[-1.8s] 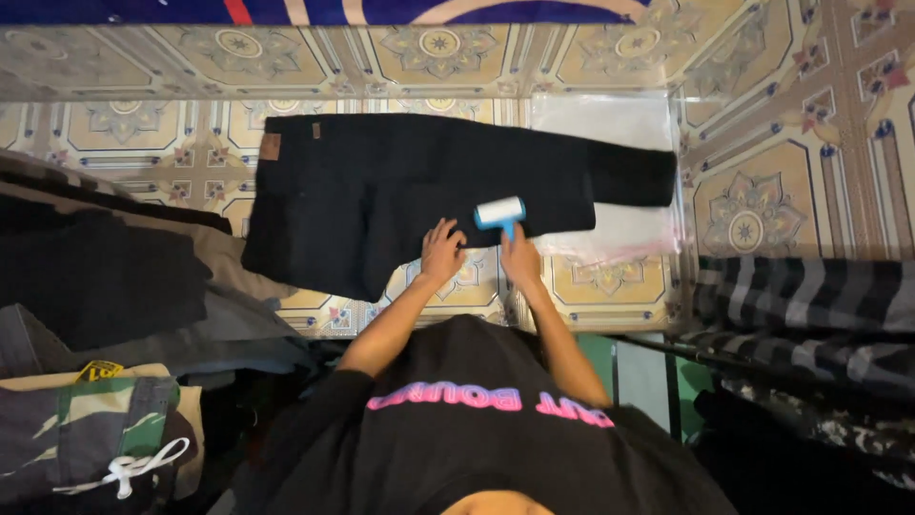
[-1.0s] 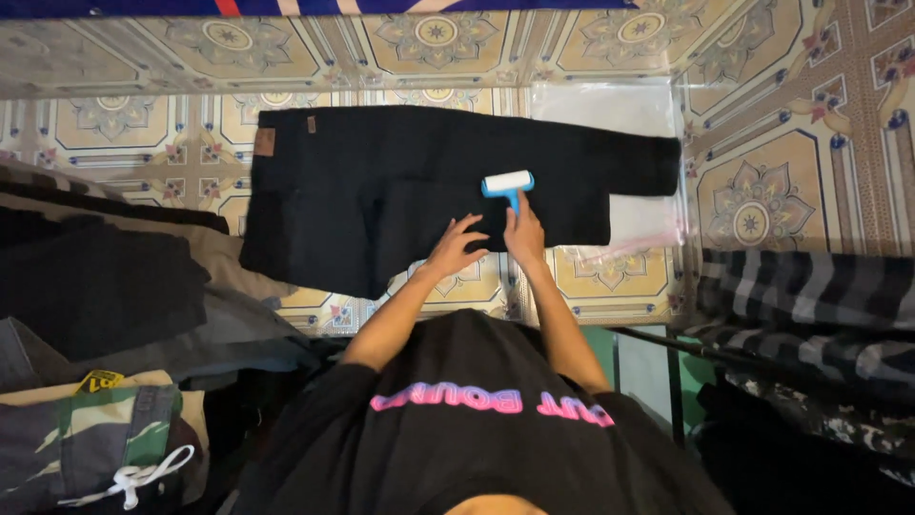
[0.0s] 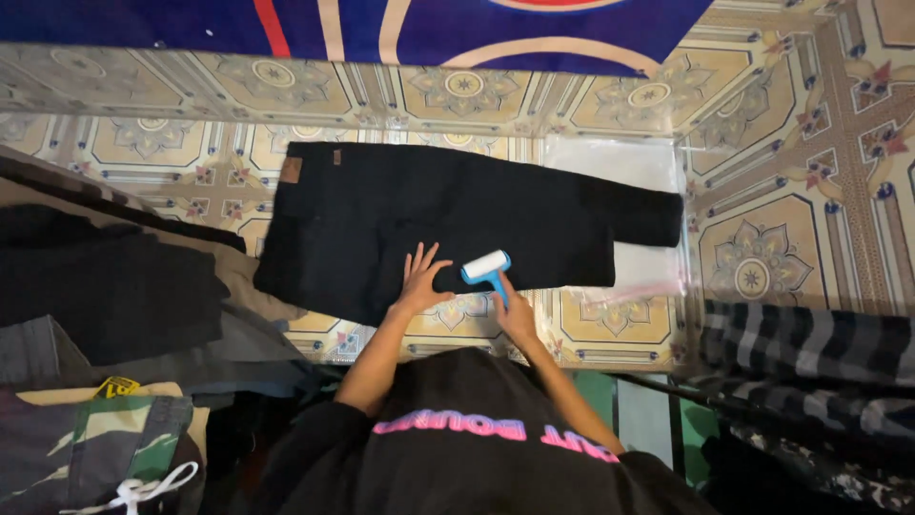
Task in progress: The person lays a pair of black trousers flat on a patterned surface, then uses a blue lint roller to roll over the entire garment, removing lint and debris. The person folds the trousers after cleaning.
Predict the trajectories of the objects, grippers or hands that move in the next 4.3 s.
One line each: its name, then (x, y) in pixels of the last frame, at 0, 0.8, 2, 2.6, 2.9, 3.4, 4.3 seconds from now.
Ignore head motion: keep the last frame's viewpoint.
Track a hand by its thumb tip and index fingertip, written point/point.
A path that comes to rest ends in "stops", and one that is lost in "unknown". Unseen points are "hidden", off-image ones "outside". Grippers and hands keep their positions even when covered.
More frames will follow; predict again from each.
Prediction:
black trousers: (436, 217) (437, 210) (422, 216) (418, 216) (424, 195) (430, 195) (422, 205)
blue lint roller: (488, 270) (470, 239) (545, 261) (503, 270) (490, 264) (482, 259) (492, 239)
left hand: (454, 294)/(452, 260) (452, 292)/(451, 278) (473, 282)/(479, 267) (458, 237)/(474, 223) (450, 234)/(449, 236) (444, 218)/(443, 210) (441, 258)/(437, 232)
right hand: (494, 291)/(498, 268) (474, 265)/(479, 249) (548, 284)/(557, 289) (510, 287)/(519, 289) (502, 284)/(508, 286) (494, 283)/(497, 285) (508, 268)/(512, 256)

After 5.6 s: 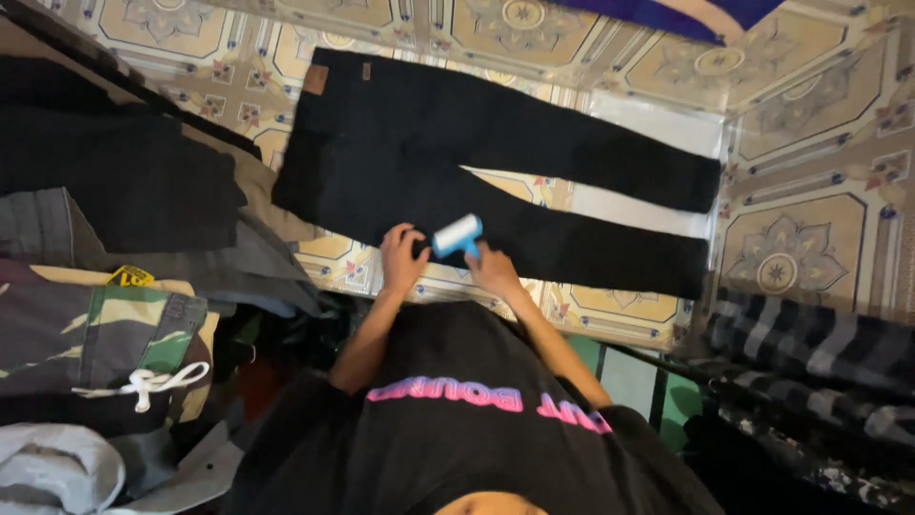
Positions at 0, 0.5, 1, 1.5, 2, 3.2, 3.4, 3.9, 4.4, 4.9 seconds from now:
black trousers: (450, 160) (445, 156) (448, 159) (441, 157) (446, 158) (437, 164) (432, 163) (434, 146) (433, 155) (441, 152)
blue lint roller: (459, 237) (423, 217) (408, 202) (388, 201) (428, 185) (389, 205) (429, 209) (399, 180) (346, 174) (338, 140)
left hand: (429, 249)/(422, 239) (397, 238)/(378, 207) (385, 242)/(360, 210) (350, 238)/(347, 218) (361, 226)/(341, 210) (361, 244)/(356, 238) (348, 249)/(349, 242) (363, 249)/(361, 240) (364, 246)/(359, 232) (364, 211)/(348, 189)
right hand: (465, 254)/(476, 250) (434, 235)/(439, 222) (434, 216)/(428, 201) (421, 200)/(406, 191) (461, 192)/(458, 184) (424, 205)/(407, 195) (458, 203)/(446, 196) (428, 171)/(413, 165) (375, 176)/(362, 164) (361, 156)/(354, 138)

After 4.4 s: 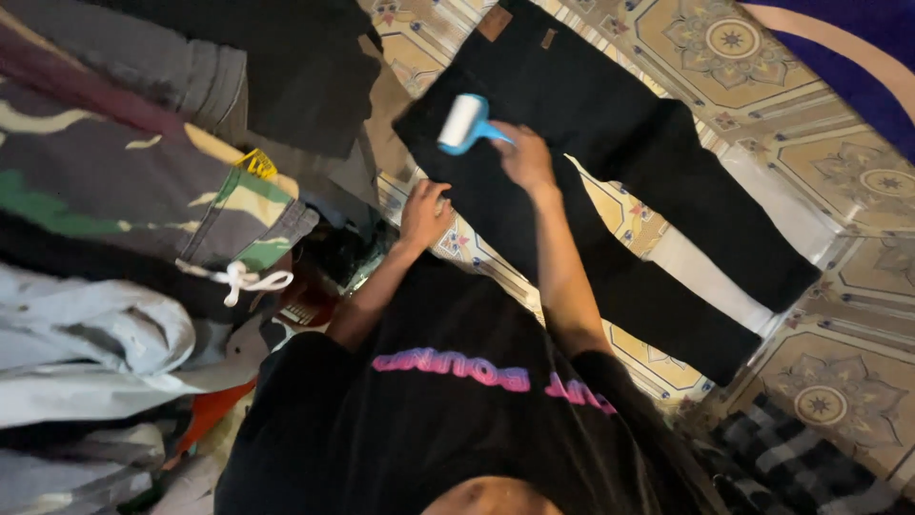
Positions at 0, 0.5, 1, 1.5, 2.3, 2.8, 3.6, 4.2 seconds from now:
black trousers: (560, 146) (564, 143) (575, 142) (570, 150) (570, 144) (567, 145) (628, 147) (598, 168)
blue lint roller: (466, 124) (473, 84) (515, 66) (602, 229) (637, 248) (671, 287) (698, 190) (652, 222)
left hand: (448, 202)/(449, 186) (459, 164)/(455, 135) (462, 173)/(465, 145) (508, 261)/(523, 244) (537, 195)/(554, 179) (518, 208)/(539, 203) (597, 206)/(630, 167) (557, 193)/(585, 196)
right hand: (494, 139)/(487, 122) (488, 112)/(489, 89) (518, 100)/(526, 83) (569, 260)/(598, 256) (616, 288)/(640, 275) (659, 333)/(680, 315) (688, 216)/(698, 213) (640, 238)/(648, 241)

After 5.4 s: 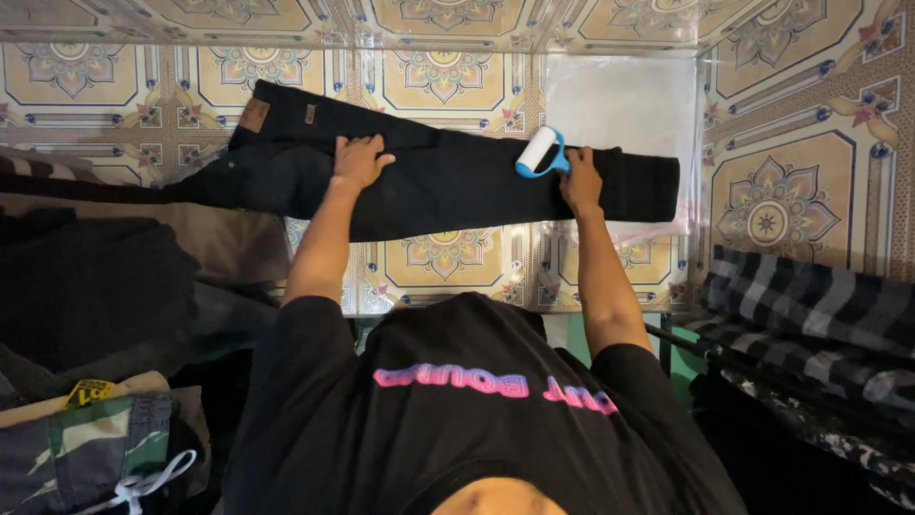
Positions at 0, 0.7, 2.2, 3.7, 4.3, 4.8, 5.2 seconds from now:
blue lint roller: (542, 154) (619, 159) (508, 213) (629, 182) (672, 170) (678, 185) (619, 225)
left hand: (395, 156)/(380, 150) (394, 138)/(390, 111) (426, 209)/(423, 180) (484, 216)/(489, 200) (494, 208)/(503, 200) (503, 214)/(509, 210) (495, 220)/(505, 211)
right hand: (558, 169)/(563, 154) (649, 183)/(638, 173) (510, 242)/(513, 219) (609, 207)/(629, 202) (645, 202)/(665, 195) (654, 221)/(676, 208) (604, 248)/(623, 245)

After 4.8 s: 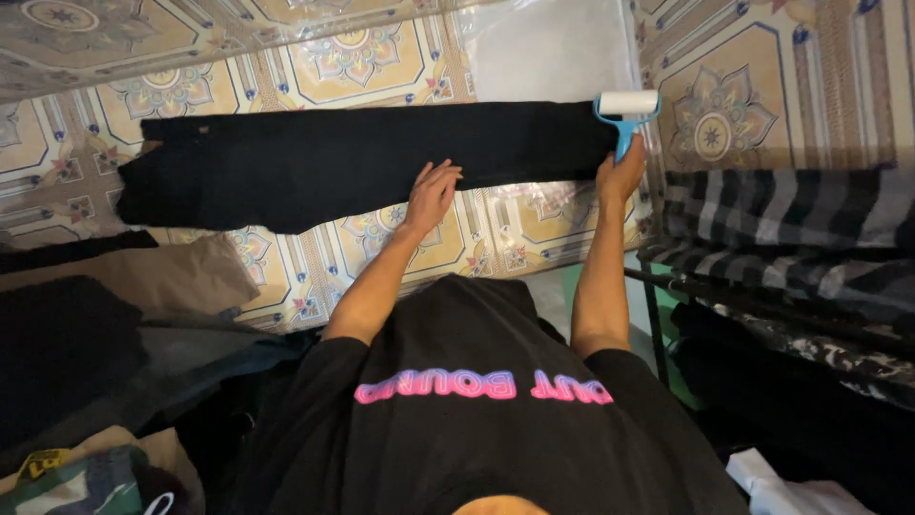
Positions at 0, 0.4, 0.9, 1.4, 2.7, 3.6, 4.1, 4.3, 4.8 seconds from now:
blue lint roller: (628, 109) (580, 164) (567, 144) (550, 133) (413, 188) (328, 165) (313, 156) (293, 141) (335, 127)
left hand: (456, 181)/(462, 175) (450, 189)/(457, 177) (481, 193)/(487, 169) (470, 186)/(476, 171) (385, 209)/(386, 201) (323, 211)/(300, 191) (310, 206)/(300, 188) (252, 183)/(250, 169) (195, 145)/(198, 140)
right hand: (612, 152)/(630, 133) (569, 192)/(589, 184) (553, 163)/(570, 165) (549, 154)/(554, 156) (422, 210)/(430, 210) (339, 191)/(349, 186) (322, 176)/(335, 169) (305, 168)/(320, 158) (348, 158)/(349, 138)

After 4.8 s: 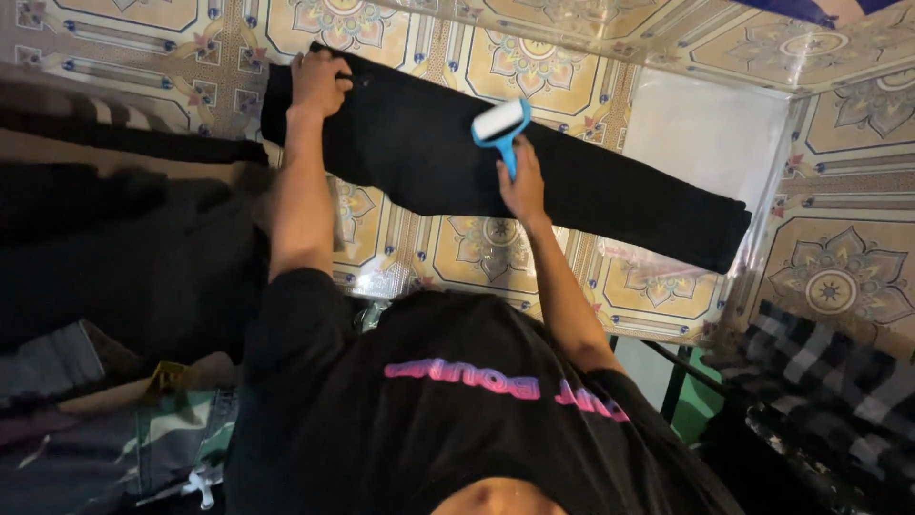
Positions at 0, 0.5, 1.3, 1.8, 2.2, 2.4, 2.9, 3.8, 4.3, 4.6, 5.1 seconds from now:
black trousers: (493, 160) (496, 150) (520, 177) (541, 186) (536, 184) (535, 184) (537, 194) (549, 193) (549, 195) (536, 193) (510, 157)
blue lint roller: (502, 126) (536, 79) (577, 128) (474, 156) (491, 187) (496, 201) (466, 189) (395, 128) (468, 177) (457, 112) (494, 256)
left hand: (348, 79)/(352, 75) (368, 54)/(370, 36) (417, 153)/(384, 166) (449, 185)/(433, 187) (435, 184)/(426, 187) (438, 189)/(423, 186) (405, 182)/(378, 184) (422, 190)/(416, 192) (438, 190)/(426, 190) (405, 163)/(390, 173) (445, 171)/(423, 176)
right hand: (500, 160)/(508, 142) (528, 123)/(537, 109) (579, 166)/(589, 143) (486, 170)/(493, 167) (501, 201)/(508, 199) (514, 212)/(519, 207) (475, 202)/(489, 198) (405, 144)/(419, 134) (476, 200)/(485, 199) (461, 138)/(468, 137) (511, 264)/(509, 253)

